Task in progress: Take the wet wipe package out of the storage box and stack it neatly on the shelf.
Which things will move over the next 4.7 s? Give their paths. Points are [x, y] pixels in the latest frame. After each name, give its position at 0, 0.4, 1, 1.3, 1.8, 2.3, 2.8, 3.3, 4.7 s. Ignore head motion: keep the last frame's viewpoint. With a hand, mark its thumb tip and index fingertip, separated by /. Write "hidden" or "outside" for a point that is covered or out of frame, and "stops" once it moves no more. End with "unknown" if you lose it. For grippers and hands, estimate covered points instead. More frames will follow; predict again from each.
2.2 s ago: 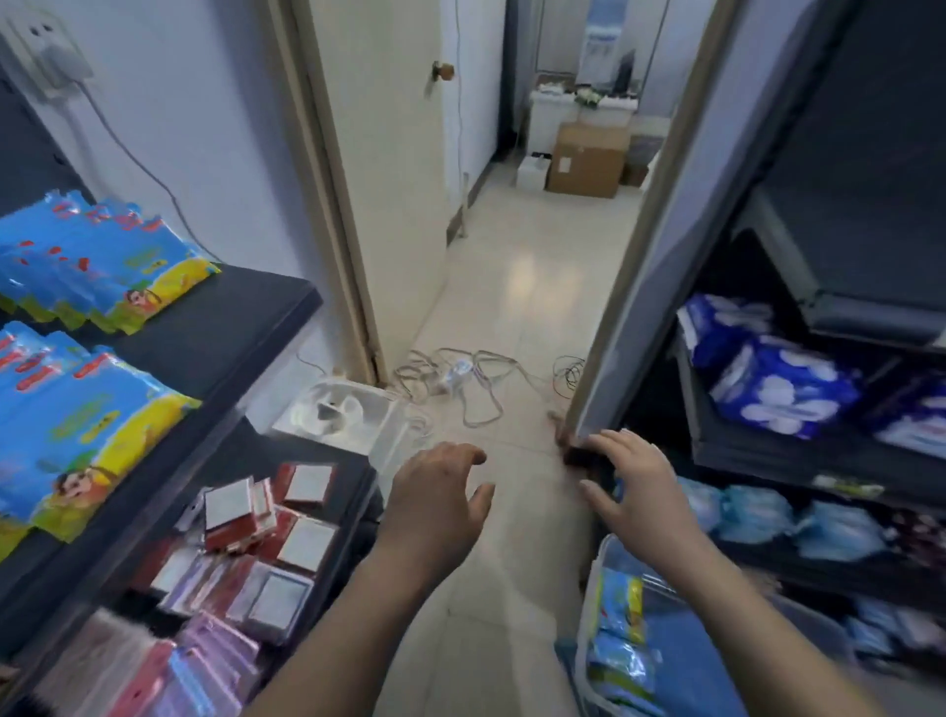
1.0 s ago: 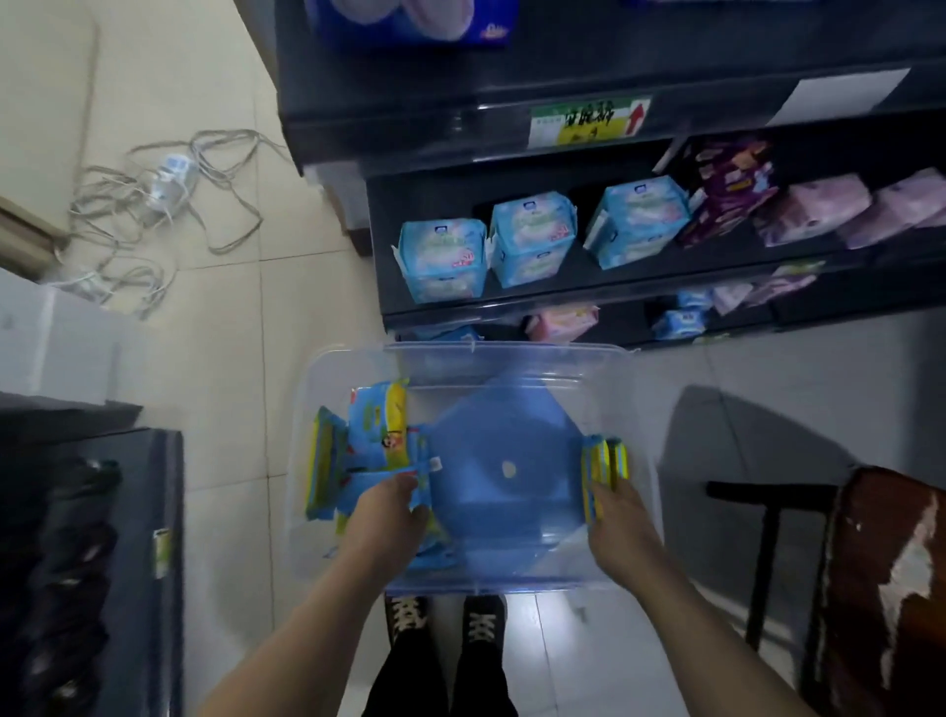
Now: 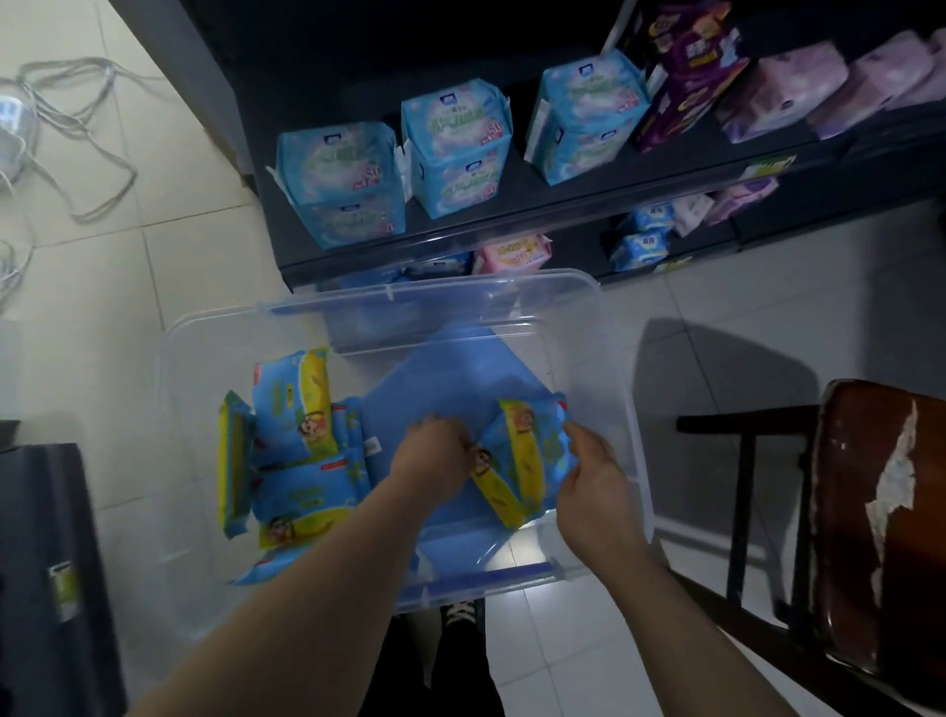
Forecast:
blue and yellow wet wipe pack: [495, 476] [463, 453] [372, 426] [87, 453] hidden hidden hidden hidden hidden
blue and yellow wet wipe pack: [535, 448] [528, 425] [510, 392] [431, 366] hidden hidden hidden hidden hidden
left hand: [474, 444]/[463, 449] [442, 446]/[431, 420] [374, 425]/[360, 426] [192, 431]/[186, 403] unknown
right hand: [573, 468]/[561, 418] [537, 454]/[546, 423] [528, 411]/[535, 392] [459, 370]/[472, 348] unknown

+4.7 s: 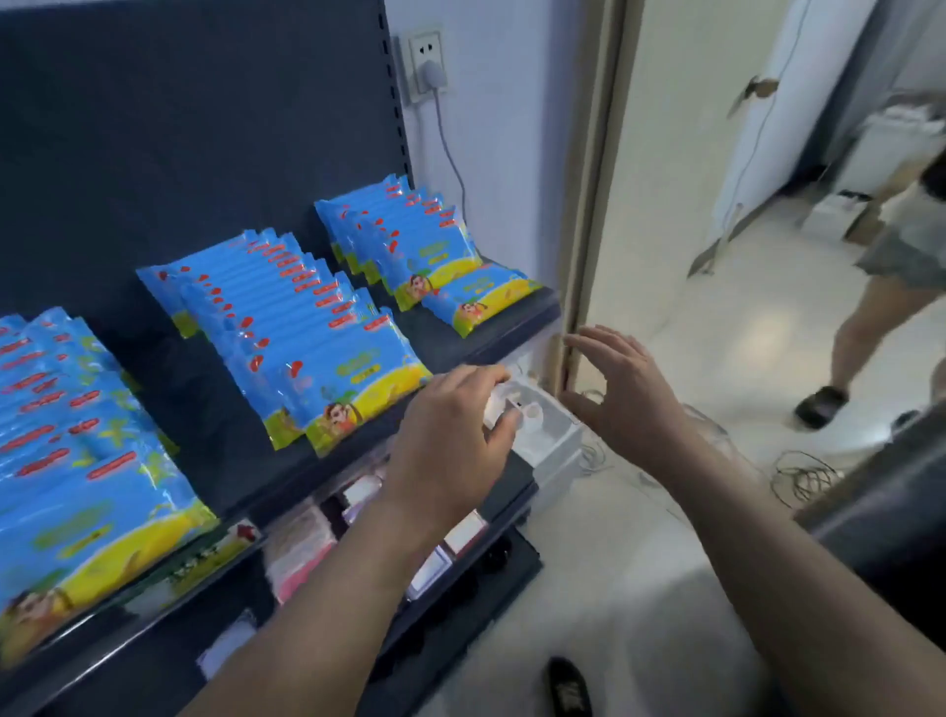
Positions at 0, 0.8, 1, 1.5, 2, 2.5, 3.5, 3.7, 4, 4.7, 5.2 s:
blue and yellow wet wipe pack: outside outside outside outside outside outside [418, 381] [417, 301] [468, 277] [476, 282] [427, 257]
blue and yellow wet wipe pack: outside outside outside outside outside outside [613, 375] [588, 298] [575, 228] [539, 245] [486, 256]
left hand: [512, 407]/[506, 374] outside outside outside outside outside [358, 378]/[343, 386] [371, 296]/[359, 296] [429, 261]/[411, 265] [467, 282]/[453, 272] [409, 257]/[393, 236]
right hand: [562, 403]/[563, 344] outside outside outside outside outside [656, 378]/[651, 329] [634, 301]/[625, 267] [613, 226]/[605, 205] [560, 234]/[552, 221] [513, 258]/[511, 245]

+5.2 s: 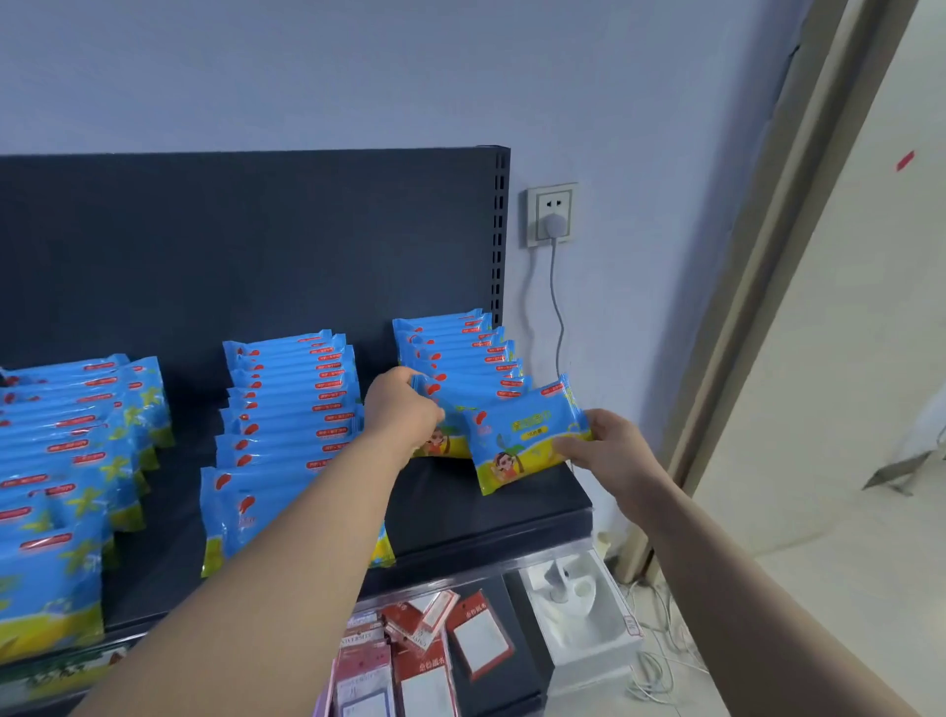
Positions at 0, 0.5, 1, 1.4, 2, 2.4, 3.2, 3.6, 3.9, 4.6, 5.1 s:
blue and yellow wet wipe pack: [455, 418] [431, 433] [425, 453] hidden hidden hidden hidden hidden hidden hidden hidden
blue and yellow wet wipe pack: [526, 435] [496, 444] [487, 447] [481, 450] [481, 500] stops
left hand: [439, 412]/[432, 385] [418, 423]/[429, 403] [422, 393]/[418, 369] [414, 401]/[408, 362] [407, 485]/[415, 421] outside outside outside outside outside outside
right hand: [554, 449]/[559, 432] [519, 459]/[536, 447] [508, 464]/[529, 438] [513, 474]/[534, 432] [520, 516]/[580, 459] outside unknown

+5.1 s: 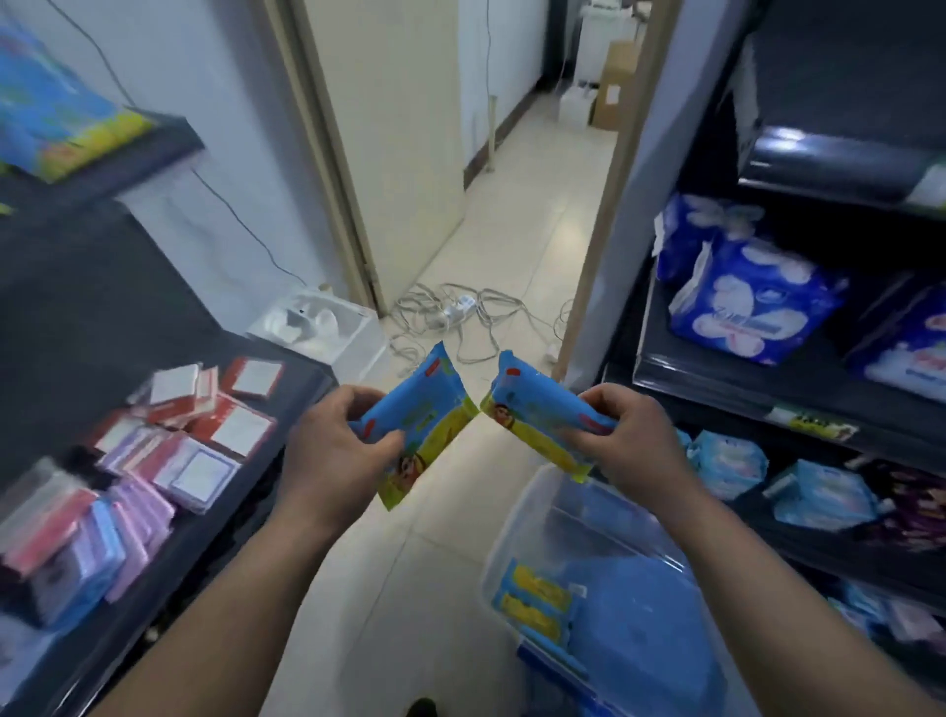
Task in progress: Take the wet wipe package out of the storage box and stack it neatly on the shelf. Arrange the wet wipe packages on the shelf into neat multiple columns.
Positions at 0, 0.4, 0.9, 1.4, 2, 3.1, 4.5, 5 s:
blue and yellow wet wipe pack: [420, 423] [45, 209] outside [75, 119] outside outside hidden hidden
blue and yellow wet wipe pack: [544, 414] [257, 182] [89, 3] [116, 22] [104, 66] [84, 119] stops
left hand: [402, 431]/[393, 398] outside outside [37, 108]/outside outside outside [547, 582]/[549, 566] [530, 587]/[537, 571]
right hand: [562, 435]/[568, 423] [302, 211]/[309, 187] [142, 32]/[145, 13] [144, 37]/[142, 21] [133, 65]/[117, 49] [81, 65]/[61, 23] [646, 665]/[641, 643] [600, 665]/[595, 646]

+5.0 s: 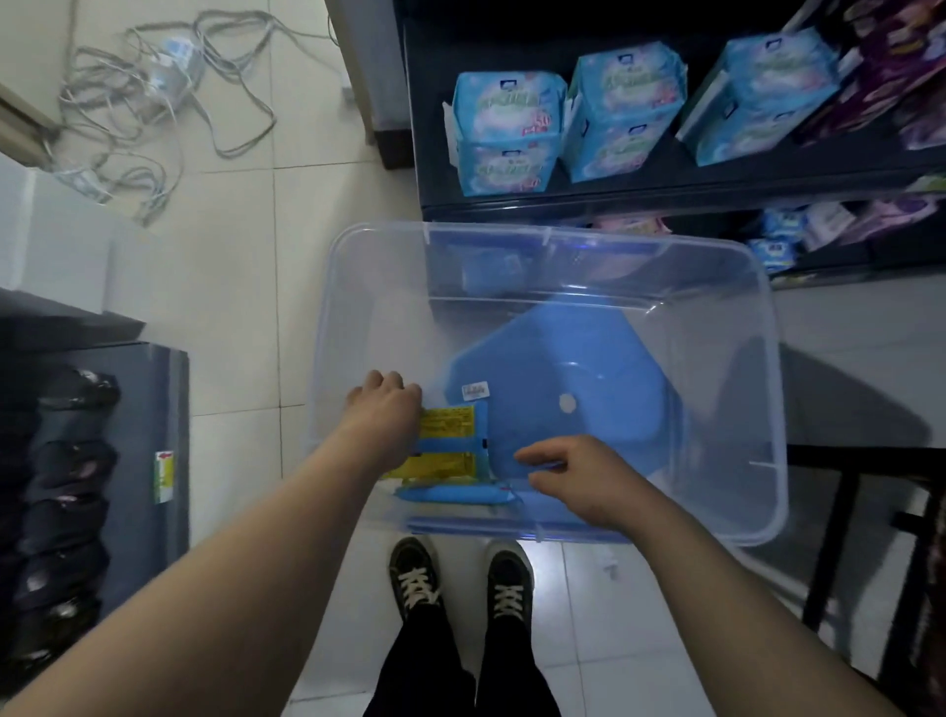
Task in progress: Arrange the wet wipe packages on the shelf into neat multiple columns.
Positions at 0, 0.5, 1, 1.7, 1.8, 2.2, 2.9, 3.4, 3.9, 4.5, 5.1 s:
blue and yellow wet wipe pack: [448, 423] [374, 373] [37, 413] hidden hidden hidden hidden hidden hidden hidden hidden
blue and yellow wet wipe pack: [440, 467] [458, 458] [457, 321] hidden hidden hidden hidden hidden hidden hidden hidden
left hand: [408, 425]/[411, 397] [357, 359]/[344, 339] [45, 474]/outside unknown
right hand: [529, 479]/[515, 454] [492, 464]/[493, 465] [513, 329]/[547, 354] unknown

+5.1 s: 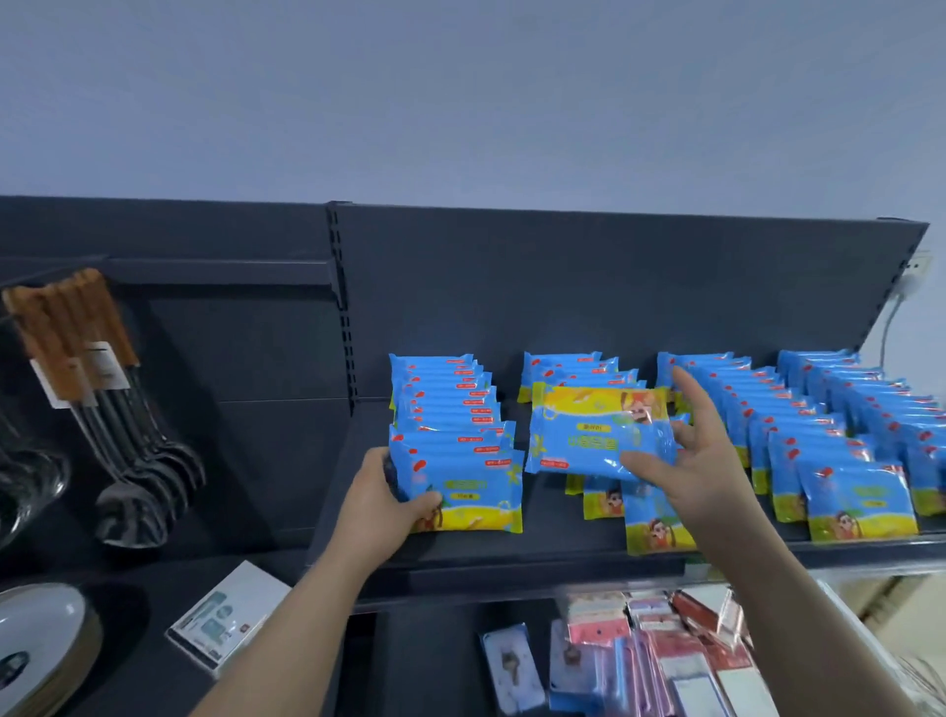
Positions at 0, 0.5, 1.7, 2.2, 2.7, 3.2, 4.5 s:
blue and yellow wet wipe pack: [461, 489] [424, 491] [462, 466] [443, 476] stops
blue and yellow wet wipe pack: [599, 430] [489, 495] [474, 519] [442, 523] [447, 523] stops
left hand: [439, 492]/[410, 456] [403, 509]/[389, 487] [376, 504]/[370, 472] [383, 464]/[383, 456] [395, 429]/[417, 444] [396, 389]/[416, 394] [409, 388]/[401, 367]
right hand: [622, 454]/[662, 367] [480, 472]/[474, 442] [544, 499]/[566, 457] [488, 482]/[501, 442] [483, 420]/[497, 404] [464, 390]/[461, 387] [445, 422]/[445, 380]

